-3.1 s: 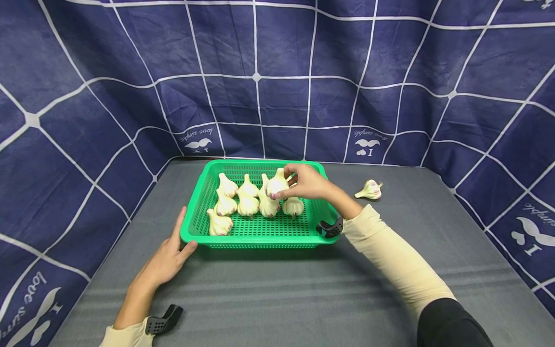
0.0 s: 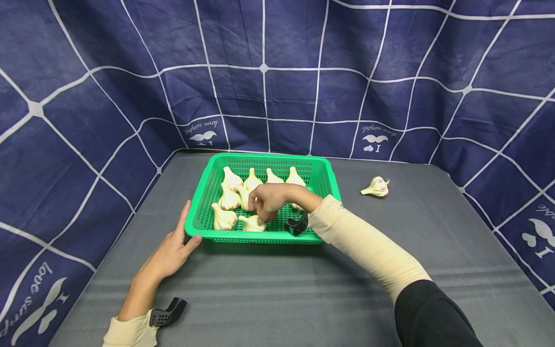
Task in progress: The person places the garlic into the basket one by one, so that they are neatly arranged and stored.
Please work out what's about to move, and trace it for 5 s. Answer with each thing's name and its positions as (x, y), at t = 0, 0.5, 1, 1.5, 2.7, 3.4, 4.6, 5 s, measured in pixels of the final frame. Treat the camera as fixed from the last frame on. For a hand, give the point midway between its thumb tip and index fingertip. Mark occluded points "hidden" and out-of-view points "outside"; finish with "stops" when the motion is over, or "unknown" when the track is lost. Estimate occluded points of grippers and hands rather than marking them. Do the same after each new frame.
right hand: (252, 219) (256, 203) (288, 176) (317, 169) (362, 168) (372, 178) (377, 188) (377, 188)

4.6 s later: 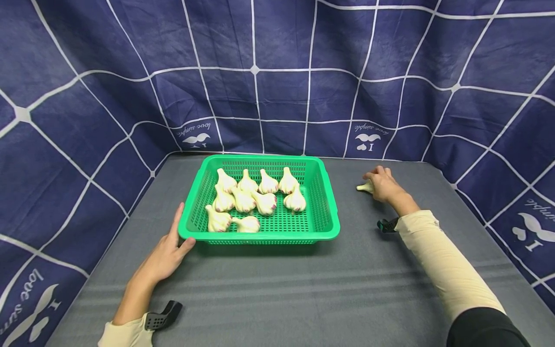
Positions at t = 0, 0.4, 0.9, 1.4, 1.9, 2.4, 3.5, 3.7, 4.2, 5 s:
white garlic bulb: (371, 186) (371, 185) (371, 180) (372, 177) (370, 176) (366, 174) (359, 171) (358, 171) (353, 169) (340, 169)
right hand: (370, 187) (371, 187) (370, 183) (369, 180) (367, 178) (365, 176) (358, 171) (357, 171) (353, 170) (340, 169)

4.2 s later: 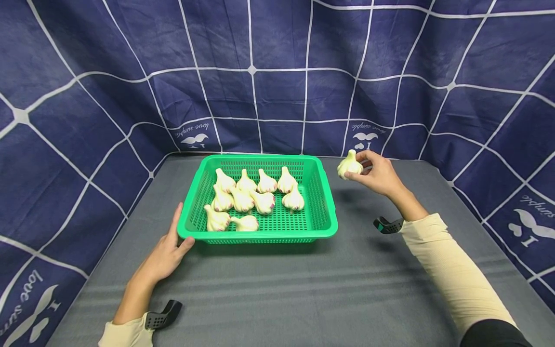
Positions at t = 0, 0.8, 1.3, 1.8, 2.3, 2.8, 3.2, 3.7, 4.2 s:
white garlic bulb: (349, 167) (337, 167) (328, 169) (322, 171) (312, 178) (300, 186) (292, 189) (285, 194) (277, 205)
right hand: (350, 168) (338, 167) (328, 170) (320, 173) (311, 178) (297, 189) (289, 191) (282, 193) (274, 205)

